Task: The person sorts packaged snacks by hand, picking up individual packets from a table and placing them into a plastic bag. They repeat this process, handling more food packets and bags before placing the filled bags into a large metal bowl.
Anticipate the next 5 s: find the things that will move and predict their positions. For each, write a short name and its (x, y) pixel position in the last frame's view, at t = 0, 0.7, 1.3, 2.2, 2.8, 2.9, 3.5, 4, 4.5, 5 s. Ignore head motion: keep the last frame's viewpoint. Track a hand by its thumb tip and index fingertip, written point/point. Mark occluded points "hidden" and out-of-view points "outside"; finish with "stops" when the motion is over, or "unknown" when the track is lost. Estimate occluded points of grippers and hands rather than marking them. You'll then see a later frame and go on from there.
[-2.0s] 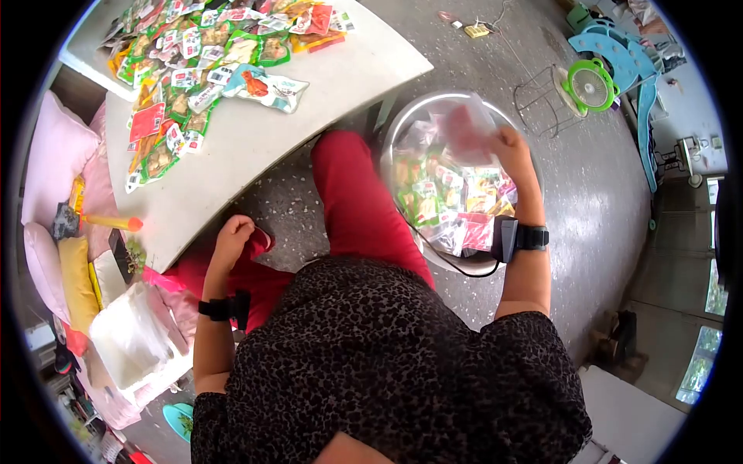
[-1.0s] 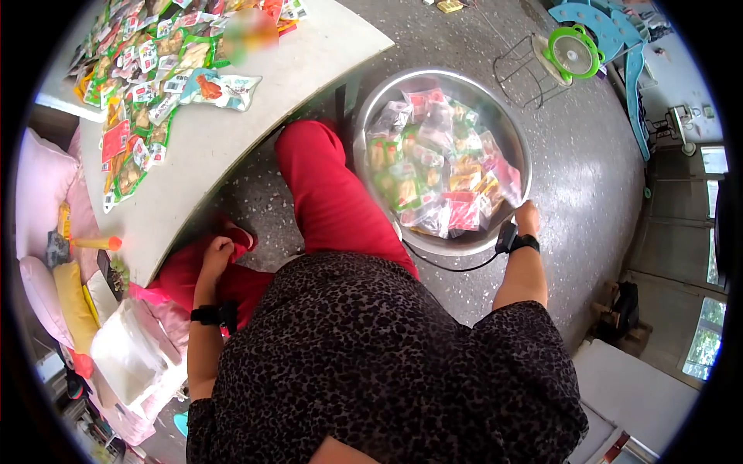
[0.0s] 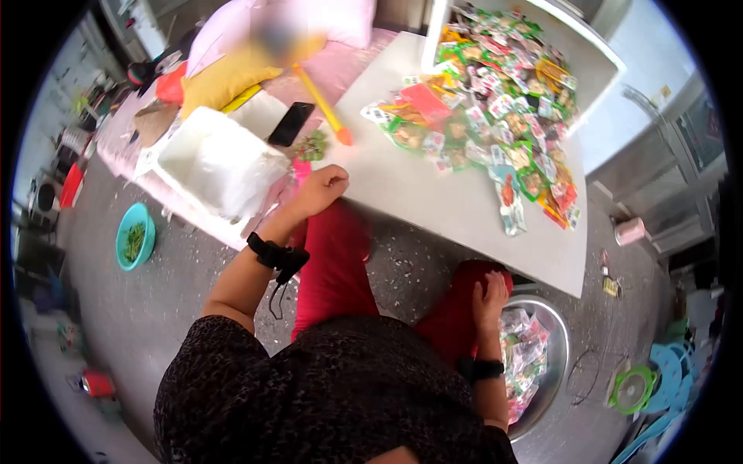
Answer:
clear plastic zip bag: hidden hidden (240, 187) (454, 250) (425, 202) (417, 197) (429, 188) (417, 184) stops
blue and white snack packet: (507, 197) (507, 197) (507, 197) (507, 197) (507, 197) (507, 197) (507, 197) (507, 197) (513, 197) (505, 232)
left hand: (344, 184)/(345, 182) (232, 174)/(231, 176) (230, 165)/(222, 170) (442, 224)/(461, 220) (423, 190)/(418, 177) (438, 213)/(435, 203) (446, 214)/(442, 217) (439, 206)/(434, 208) (447, 219)/(443, 218) (448, 218)/(443, 218)
right hand: (482, 284)/(490, 275) (477, 282)/(482, 275) (477, 282)/(481, 274) (484, 269)/(478, 258) (450, 215)/(450, 216) (442, 215)/(443, 213) (454, 211)/(451, 212) (487, 209)/(498, 203) (519, 223)/(520, 221) (519, 248)/(516, 242)

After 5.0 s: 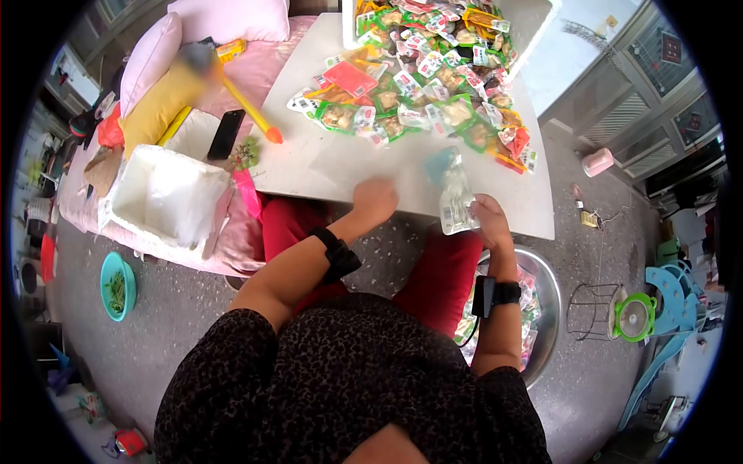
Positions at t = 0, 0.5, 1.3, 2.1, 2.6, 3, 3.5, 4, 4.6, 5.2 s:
clear plastic zip bag: (354, 168) (355, 169) (365, 172) (377, 182) (377, 182) (377, 182) (358, 173) (361, 173) stops
blue and white snack packet: (453, 191) (440, 209) (399, 177) (379, 162) (379, 162) (379, 162) (379, 162) (371, 160) (369, 159) (364, 160)
blue and white snack packet: hidden hidden hidden hidden (413, 116) (417, 172) (462, 213) (450, 209) (441, 208) (383, 178)
left hand: (392, 191)/(387, 192) (392, 188)/(388, 189) (402, 199)/(397, 198) (400, 126)/(404, 115) (401, 110)/(403, 107) (380, 146)/(386, 143) (406, 211)/(398, 201) (396, 195)/(394, 197) (398, 192)/(394, 192) (406, 203)/(402, 204)
right hand: (473, 205)/(468, 199) (466, 216)/(460, 208) (433, 192)/(438, 186) (436, 182)/(439, 174) (438, 182)/(442, 173) (450, 179)/(443, 170) (482, 225)/(481, 214) (471, 222)/(469, 211) (461, 217)/(459, 206) (413, 195)/(411, 190)

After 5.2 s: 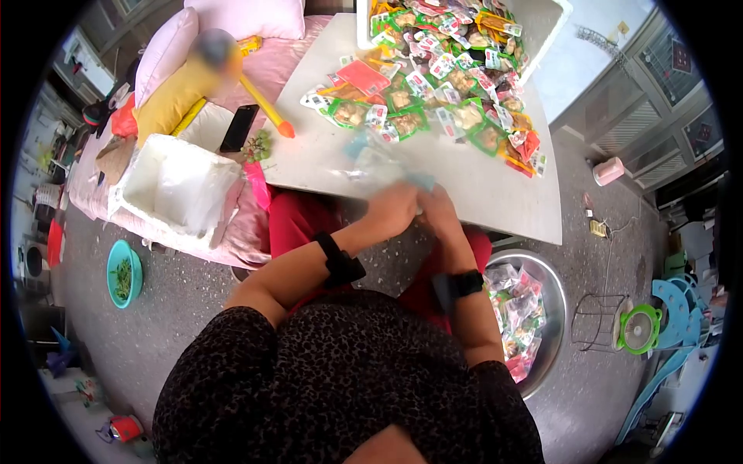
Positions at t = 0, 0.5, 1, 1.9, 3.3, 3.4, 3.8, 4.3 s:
clear plastic zip bag: (374, 169) (377, 167) (377, 181) (386, 174) (498, 183) stops
blue and white snack packet: (374, 155) (375, 151) (379, 169) (389, 161) (496, 173) stops
blue and white snack packet: (392, 175) (375, 172) (379, 185) (385, 184) (499, 191) stops
green snack packet: (354, 114) (354, 114) (349, 112) (367, 123) (362, 135) stops
left hand: (414, 200)/(409, 200) (410, 203)/(407, 199) (369, 121)/(365, 103) (357, 133)/(354, 125) (193, 199)/(191, 200) (190, 195)/(189, 198) (190, 194)/(190, 197) (182, 188)/(184, 189)
right hand: (421, 193)/(419, 188) (432, 189)/(430, 184) (439, 189)/(441, 181) (429, 173)/(433, 155) (441, 187)/(444, 179) stops

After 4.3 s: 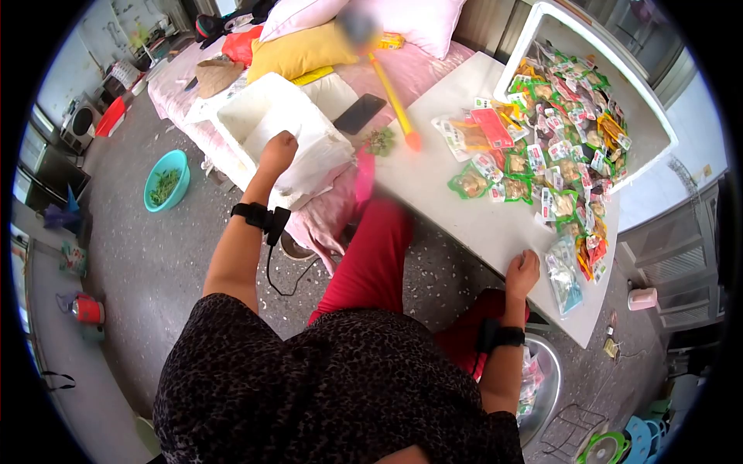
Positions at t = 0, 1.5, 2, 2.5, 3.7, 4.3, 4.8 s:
clear plastic zip bag: (305, 157) (473, 203) (467, 185) (473, 151) (481, 207) (493, 208) (505, 217)
green snack packet: (474, 180) (474, 180) (474, 180) (480, 177) (514, 256) (516, 247) (504, 239)
left hand: (292, 140)/(292, 142) (481, 236)/(474, 230) (464, 218)/(465, 211) (479, 185)/(473, 184) (483, 234)/(484, 230) (486, 232)/(488, 227) (493, 241)/(500, 236)
right hand: (521, 258)/(525, 252) (486, 224)/(481, 223) (471, 220)/(470, 219) (500, 219)/(502, 215) (528, 272)/(532, 269) (522, 261)/(525, 258) (511, 254)/(509, 246)

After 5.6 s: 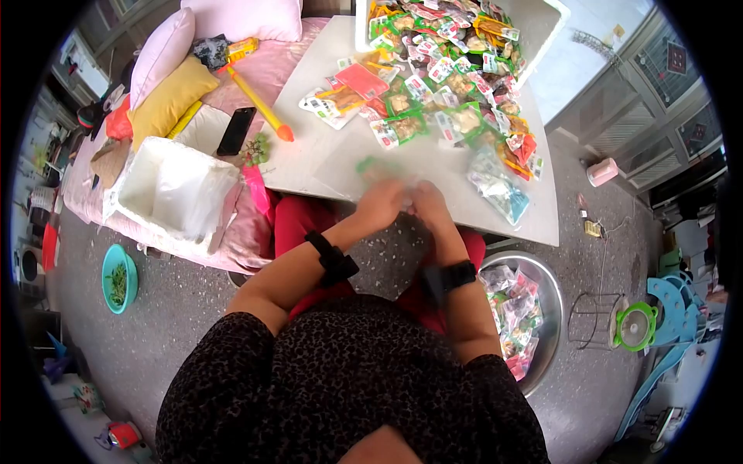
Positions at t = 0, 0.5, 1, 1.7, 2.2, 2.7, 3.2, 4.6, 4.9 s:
clear plastic zip bag: (361, 169) (361, 161) (374, 150) (374, 150) (374, 150) (361, 165) (363, 167) (364, 160) (355, 169)
green snack packet: (380, 173) (368, 159) (372, 144) (372, 144) (372, 144) (369, 155) (370, 156) (360, 146) (344, 141)
green snack packet: (402, 130) (402, 130) (402, 130) (410, 104) (417, 202) (454, 188) (431, 181) (350, 166) (333, 160)
left hand: (401, 195)/(402, 192) (395, 185)/(397, 179) (397, 155)/(399, 144) (405, 112)/(409, 100) (416, 194)/(428, 192) (406, 194)/(395, 186) (397, 183)/(394, 183) (392, 193)/(390, 190) (384, 155)/(383, 150)
right hand: (410, 191)/(408, 193) (399, 183)/(393, 180) (419, 174)/(419, 169) (443, 170)/(441, 168) (438, 200)/(422, 189) (472, 203)/(475, 193) (447, 193)/(449, 184) (401, 183)/(396, 178) (446, 175)/(448, 168)

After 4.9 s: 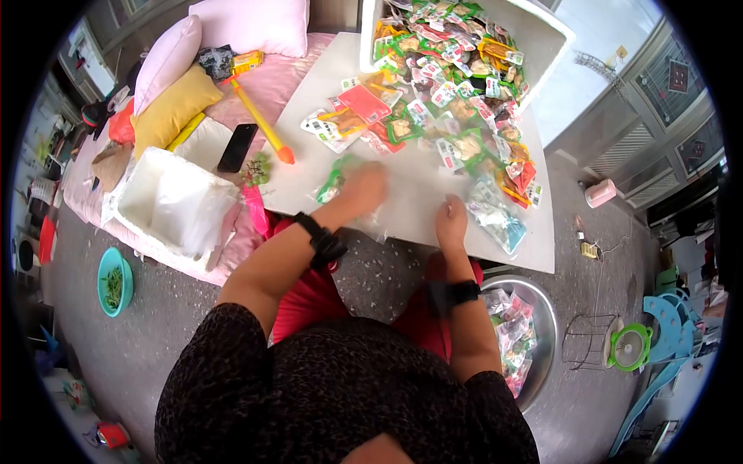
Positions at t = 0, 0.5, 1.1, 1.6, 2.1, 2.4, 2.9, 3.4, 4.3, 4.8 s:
clear plastic zip bag: (354, 203) (360, 200) (360, 200) (360, 200) (360, 200) (360, 200) (355, 199) (367, 212) stops
green snack packet: (345, 174) (361, 187) (361, 187) (361, 187) (361, 187) (361, 187) (359, 184) (369, 197) stops
green snack packet: (333, 191) (349, 204) (349, 204) (349, 204) (349, 204) (349, 204) (344, 203) (354, 214) (352, 215) (348, 211)
green snack packet: (402, 128) (409, 121) (405, 145) (420, 204) (437, 217) (446, 224) (428, 237) (413, 245) (385, 216) (379, 209)
left hand: (384, 184)/(383, 178) (405, 137)/(406, 118) (402, 136)/(400, 134) (412, 198)/(414, 194) (424, 228)/(425, 225) (408, 233)/(404, 226) (394, 218)/(390, 217) (399, 237)/(399, 232) (404, 244)/(401, 241) (402, 243)/(404, 234)
right hand: (445, 204)/(447, 198) (443, 208)/(444, 203) (444, 210)/(445, 204) (423, 213)/(435, 191) (447, 235)/(446, 221) (452, 232)/(453, 224) (438, 244)/(439, 234) (424, 244)/(420, 232) (406, 222)/(405, 216) (410, 218)/(408, 213)

